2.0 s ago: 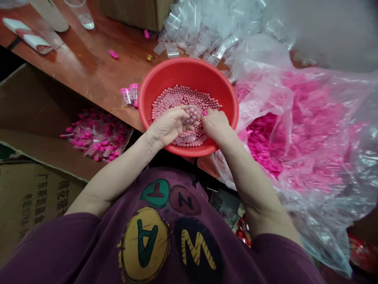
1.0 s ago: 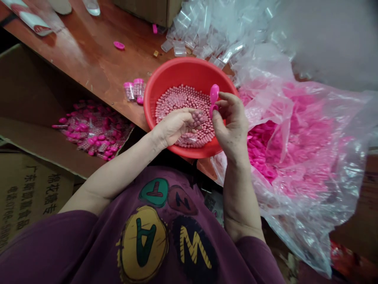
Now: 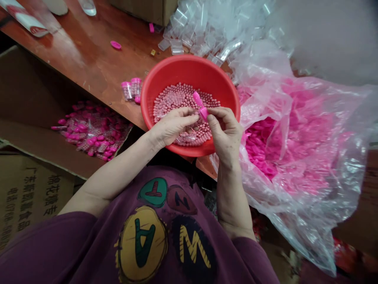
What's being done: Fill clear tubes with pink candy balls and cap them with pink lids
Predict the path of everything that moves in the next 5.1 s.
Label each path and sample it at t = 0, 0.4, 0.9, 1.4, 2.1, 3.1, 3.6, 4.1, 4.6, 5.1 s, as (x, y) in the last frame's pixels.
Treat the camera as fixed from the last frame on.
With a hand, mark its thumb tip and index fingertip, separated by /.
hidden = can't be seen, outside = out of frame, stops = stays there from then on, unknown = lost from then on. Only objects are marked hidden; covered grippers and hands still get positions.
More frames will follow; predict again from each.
clear tube of pink candy: (196, 118) (193, 118) (194, 117) (192, 115) (198, 125) (196, 124) (175, 80) (126, 74) stops
pink flip lid: (200, 106) (200, 105) (202, 106) (198, 104) (205, 114) (202, 118) (179, 70) (126, 67) stops
clear tube of pink candy: hidden hidden hidden hidden hidden hidden hidden hidden (193, 117) (200, 120)
left hand: (202, 116)/(201, 115) (201, 114)/(198, 116) (203, 122)/(202, 117) (208, 120)/(202, 115) (207, 115)/(206, 114) (203, 122)/(204, 116) (180, 73)/(177, 53) (178, 108)/(176, 110) (188, 119)/(195, 115) (194, 123)/(204, 113)
right hand: (208, 115)/(205, 112) (203, 117)/(199, 114) (205, 118)/(203, 112) (205, 117)/(199, 109) (188, 127)/(210, 102) (192, 133)/(205, 110) (185, 130)/(217, 98) (197, 123)/(194, 117) (194, 123)/(194, 110) (209, 121)/(209, 112)

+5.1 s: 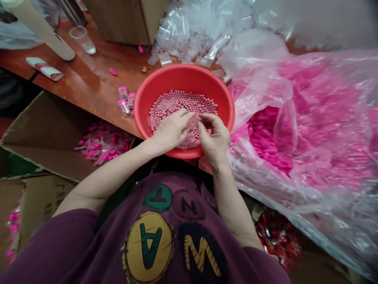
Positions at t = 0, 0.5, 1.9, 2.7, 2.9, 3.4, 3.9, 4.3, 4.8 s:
clear tube of pink candy: (193, 121) hidden (189, 130) (188, 130) (196, 131) (194, 125) (193, 130) (197, 129) (193, 128)
pink flip lid: hidden hidden hidden hidden (248, 127) (204, 119) (202, 122) (199, 116) (194, 118)
left hand: (187, 126)/(196, 115) (189, 126)/(193, 125) (197, 121)/(192, 130) (198, 117)/(194, 126) (203, 128)/(202, 127) (204, 126)/(201, 127) (206, 127)/(202, 130) (203, 127)/(201, 130) (201, 126)/(200, 129)

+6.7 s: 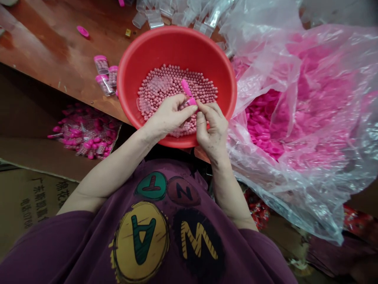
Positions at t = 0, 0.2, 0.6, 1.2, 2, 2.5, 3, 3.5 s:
clear tube of pink candy: (185, 106) (185, 107) (194, 120) (195, 112) (198, 108) (195, 104) (112, 96) hidden
pink flip lid: (188, 92) (189, 94) (204, 108) (200, 99) (202, 98) (198, 96) (107, 85) (98, 64)
left hand: (200, 106)/(192, 110) (202, 106)/(194, 110) (214, 120)/(198, 124) (208, 106)/(199, 110) (205, 99)/(200, 87) (202, 101)/(201, 87) (97, 94)/(111, 85) (126, 84)/(120, 67)
right hand: (196, 113)/(189, 103) (202, 111)/(193, 102) (213, 98)/(201, 87) (175, 121)/(200, 86) (182, 115)/(198, 90) (185, 114)/(196, 90) (176, 111)/(181, 97) (179, 112)/(184, 104)

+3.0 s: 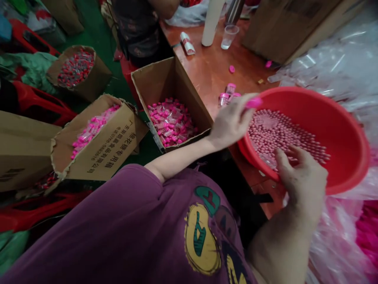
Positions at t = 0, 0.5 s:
pink flip lid: (254, 103) (233, 89)
left hand: (246, 104)/(251, 105) (240, 109)/(242, 98)

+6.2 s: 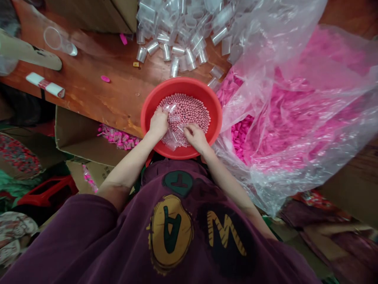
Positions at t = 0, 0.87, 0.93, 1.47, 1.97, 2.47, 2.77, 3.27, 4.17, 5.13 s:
bunch of empty clear tubes: (174, 126) (179, 132) stops
clear tube of pink candy: hidden hidden hidden hidden (189, 121) (189, 129) (189, 131) (189, 131) (188, 134) (165, 120)
pink flip lid: hidden hidden hidden hidden hidden (210, 115) (195, 122) (192, 121) (193, 129) (167, 113)
right hand: (183, 129)/(179, 129) (186, 118)/(185, 111) (187, 120)/(186, 115) (234, 132)/(231, 127) (239, 129)/(240, 125) (210, 120)/(210, 106) (194, 125)/(192, 121) (193, 123)/(190, 122) (198, 128)/(202, 121) (186, 135)/(190, 116)

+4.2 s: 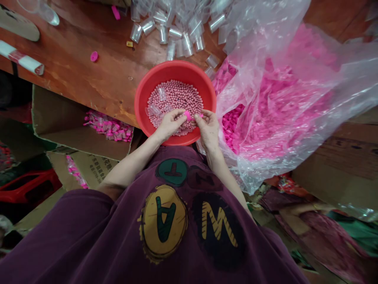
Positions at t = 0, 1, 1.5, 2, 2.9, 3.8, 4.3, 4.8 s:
clear tube of pink candy: (184, 121) (160, 106) (127, 92) stops
pink flip lid: (188, 116) (163, 99) (125, 84) stops
clear tube of pink candy: hidden hidden (162, 100) (174, 100) (193, 110) (182, 117) (183, 119) (185, 121)
left hand: (189, 116)/(188, 114) (164, 98)/(160, 99) (164, 104)/(164, 100) (178, 106)/(178, 100) (197, 111)/(200, 105) (184, 96)/(193, 109) (192, 113)/(190, 114) (193, 113)/(191, 119)
right hand: (194, 114)/(198, 108) (181, 123)/(186, 103) (179, 115)/(180, 115) (185, 118)/(184, 119) (223, 118)/(223, 118) (200, 113)/(193, 105) (191, 110)/(187, 109) (193, 114)/(188, 113)

